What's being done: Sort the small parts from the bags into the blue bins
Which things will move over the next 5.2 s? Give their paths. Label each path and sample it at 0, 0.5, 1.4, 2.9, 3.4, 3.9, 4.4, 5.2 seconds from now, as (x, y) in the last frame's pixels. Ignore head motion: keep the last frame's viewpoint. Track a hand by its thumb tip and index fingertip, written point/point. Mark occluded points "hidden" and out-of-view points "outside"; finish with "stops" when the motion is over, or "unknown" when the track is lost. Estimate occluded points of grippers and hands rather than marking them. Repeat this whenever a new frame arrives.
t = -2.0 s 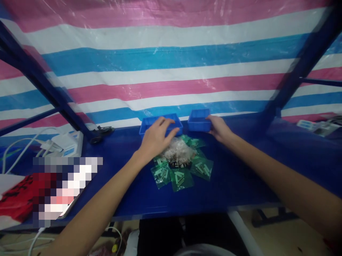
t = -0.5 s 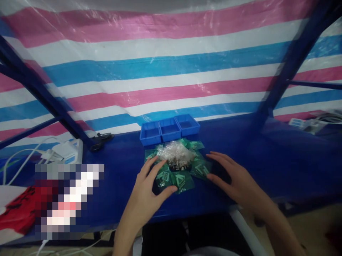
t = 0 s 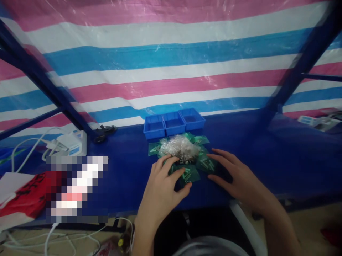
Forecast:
green bag of small parts: (189, 174) (193, 155) (191, 122) (184, 123) (183, 123) (175, 117) (155, 119) hidden
left hand: (189, 182)/(188, 172) (188, 161)/(192, 157) (183, 137)/(187, 129) (182, 123)/(186, 117) (181, 124)/(183, 118) (169, 119)/(171, 112) (151, 121)/(154, 117) (167, 130)/(169, 127)
right hand: (211, 174)/(208, 156) (209, 170)/(206, 151) (187, 125)/(190, 119) (192, 127)/(189, 123) (191, 128)/(189, 126) (185, 120)/(184, 115) (192, 129)/(184, 124) (190, 126)/(183, 125)

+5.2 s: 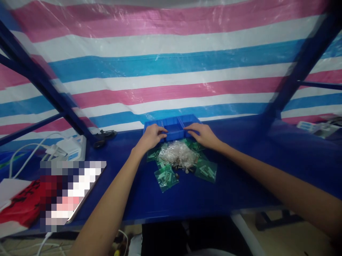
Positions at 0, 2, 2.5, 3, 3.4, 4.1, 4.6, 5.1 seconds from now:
left hand: (166, 135)/(168, 132) (70, 214)/(48, 190) (91, 188)/(67, 180) (178, 122)/(178, 121) (166, 134)/(169, 133) (165, 135)/(168, 133) (180, 140)/(181, 140) (176, 140)/(180, 138)
right hand: (189, 132)/(182, 130) (193, 133)/(189, 130) (193, 131)/(189, 129) (193, 136)/(190, 139) (196, 133)/(185, 129) (193, 135)/(183, 130) (189, 143)/(181, 144) (190, 143)/(183, 144)

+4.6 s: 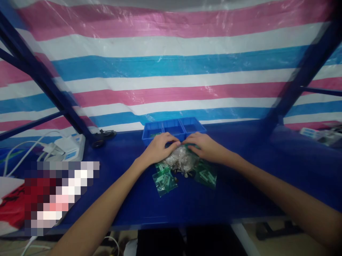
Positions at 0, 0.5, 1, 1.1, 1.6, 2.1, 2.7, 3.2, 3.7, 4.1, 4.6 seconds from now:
green bag of small parts: (191, 147) (190, 147) (189, 136) (188, 135) (182, 138) (180, 135) (180, 134) (179, 134) (175, 133) (158, 128) (153, 135)
left hand: (180, 143)/(181, 143) (176, 142)/(180, 140) (175, 140)/(178, 136) (175, 141)/(179, 130) (175, 139)/(180, 137) (174, 138)/(180, 129) (177, 141)/(183, 132) (176, 141)/(178, 129) (174, 136)/(171, 123) (159, 131)/(158, 125) (174, 144)/(174, 142)
right hand: (189, 146)/(181, 147) (190, 146)/(183, 147) (194, 132)/(190, 133) (193, 131)/(191, 131) (187, 135)/(184, 132) (185, 137)/(186, 141) (184, 139)/(180, 138) (187, 138)/(182, 127) (181, 133)/(182, 139) (162, 125)/(161, 122) (182, 149)/(180, 149)

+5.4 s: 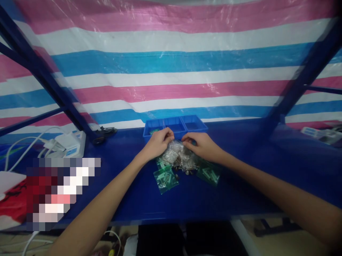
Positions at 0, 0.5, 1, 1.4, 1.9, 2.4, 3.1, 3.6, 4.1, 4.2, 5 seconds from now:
clear bag of small parts: (176, 146) (176, 137) (183, 134) (183, 132) (182, 134) (191, 125) (194, 127) stops
left hand: (173, 137)/(173, 139) (173, 128)/(174, 128) (182, 140)/(183, 134) (179, 137)/(182, 133) (180, 137)/(182, 131) (177, 138)/(182, 132) (177, 143)/(179, 141) (175, 141)/(179, 140) (183, 143)/(182, 140) (184, 143)/(182, 140) (181, 137)/(185, 135)
right hand: (184, 143)/(181, 144) (183, 138)/(180, 135) (187, 133)/(185, 129) (185, 135)/(186, 140) (184, 136)/(183, 137) (194, 125)/(194, 117) (180, 179)/(178, 178) (178, 168)/(176, 169) (184, 139)/(183, 141) (184, 139)/(183, 143) (183, 140)/(184, 145)

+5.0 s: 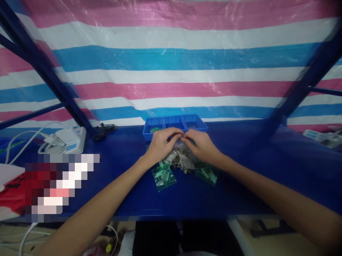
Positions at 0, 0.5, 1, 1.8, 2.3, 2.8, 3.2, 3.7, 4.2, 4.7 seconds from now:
small dark metal part: (182, 134) (183, 134) (182, 133) (182, 132) (178, 130) (175, 128) hidden hidden hidden hidden
clear bag of small parts: hidden hidden hidden hidden (178, 146) (181, 145) (179, 142) (177, 136) (182, 131) (182, 132)
left hand: (180, 135)/(184, 134) (181, 134)/(183, 131) (181, 134)/(183, 139) (180, 135)/(181, 132) (171, 126)/(173, 122) (179, 141)/(178, 143) (177, 135)/(180, 134) (177, 128)/(173, 128) (182, 138)/(183, 124) (180, 136)/(180, 124)
right hand: (183, 139)/(183, 143) (185, 138)/(182, 139) (185, 137)/(183, 136) (186, 133)/(183, 137) (180, 146)/(179, 141) (184, 143)/(184, 143) (184, 140)/(183, 137) (182, 142)/(177, 126) (184, 134)/(186, 138) (186, 133)/(183, 130)

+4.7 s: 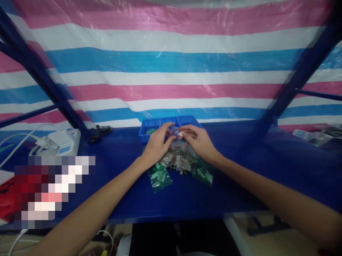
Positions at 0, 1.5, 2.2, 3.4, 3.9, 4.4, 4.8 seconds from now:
clear bag of small parts: (177, 133) (188, 128) (188, 128) hidden hidden hidden hidden
green bag of small parts: hidden (195, 146) (197, 147) (175, 134) (177, 134) (180, 135) (174, 129)
left hand: (176, 137)/(176, 125) (173, 141)/(177, 140) (174, 142)/(177, 141) (178, 137)/(178, 130) (174, 133)/(175, 122) (185, 146)/(184, 133) (176, 133)/(173, 126)
right hand: (181, 134)/(178, 131) (194, 150)/(191, 144) (195, 151)/(192, 144) (177, 137)/(180, 141) (182, 133)/(179, 132) (185, 132)/(184, 130) (179, 136)/(181, 137)

